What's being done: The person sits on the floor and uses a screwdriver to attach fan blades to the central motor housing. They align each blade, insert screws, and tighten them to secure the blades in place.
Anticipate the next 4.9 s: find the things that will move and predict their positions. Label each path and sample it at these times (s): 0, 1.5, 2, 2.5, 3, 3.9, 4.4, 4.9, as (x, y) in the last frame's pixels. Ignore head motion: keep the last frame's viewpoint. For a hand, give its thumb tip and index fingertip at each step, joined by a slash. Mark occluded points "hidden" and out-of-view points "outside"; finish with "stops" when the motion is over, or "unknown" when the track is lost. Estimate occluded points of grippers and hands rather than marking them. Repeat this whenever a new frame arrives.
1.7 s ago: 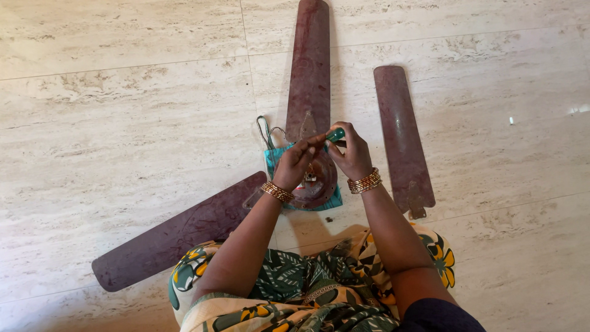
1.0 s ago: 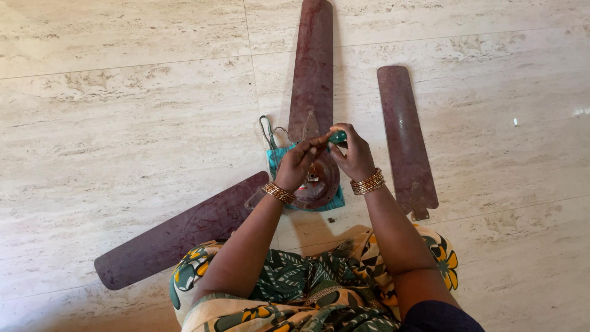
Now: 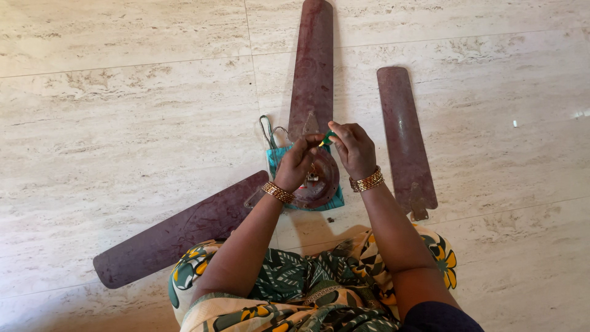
green-handled screwdriver: (327, 140) (325, 141) (325, 142) (324, 143) (326, 142) (327, 127) (354, 114) (360, 124)
left hand: (314, 150)/(321, 138) (316, 154)/(321, 138) (316, 154)/(320, 137) (315, 153)/(320, 136) (316, 154)/(321, 136) (315, 153)/(321, 136) (302, 148)/(307, 134) (299, 143)/(304, 131)
right hand: (331, 134)/(331, 117) (330, 139)/(330, 124) (327, 143)/(326, 125) (333, 139)/(328, 123) (328, 138)/(326, 118) (332, 139)/(325, 127) (342, 128)/(338, 114) (360, 133)/(355, 128)

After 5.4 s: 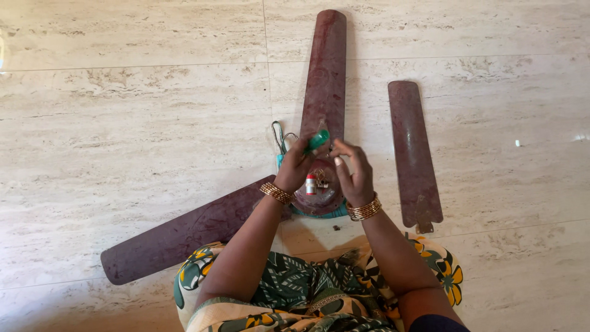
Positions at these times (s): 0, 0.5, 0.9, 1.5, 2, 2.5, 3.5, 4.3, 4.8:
green-handled screwdriver: (315, 144) (332, 146) (331, 147) (325, 146) (326, 150) (326, 148) (323, 147) (325, 149) (319, 151)
left hand: (316, 154)/(321, 138) (309, 144)/(312, 132) (316, 149)/(321, 136) (315, 151)/(318, 140) (321, 158)/(323, 146) stops
right hand: (336, 154)/(336, 138) (342, 147)/(346, 131) (335, 149)/(339, 132) (336, 147)/(339, 134) (336, 149)/(335, 141) (324, 147)/(332, 134) (325, 154)/(324, 135) (321, 155)/(327, 137) (322, 156)/(322, 143)

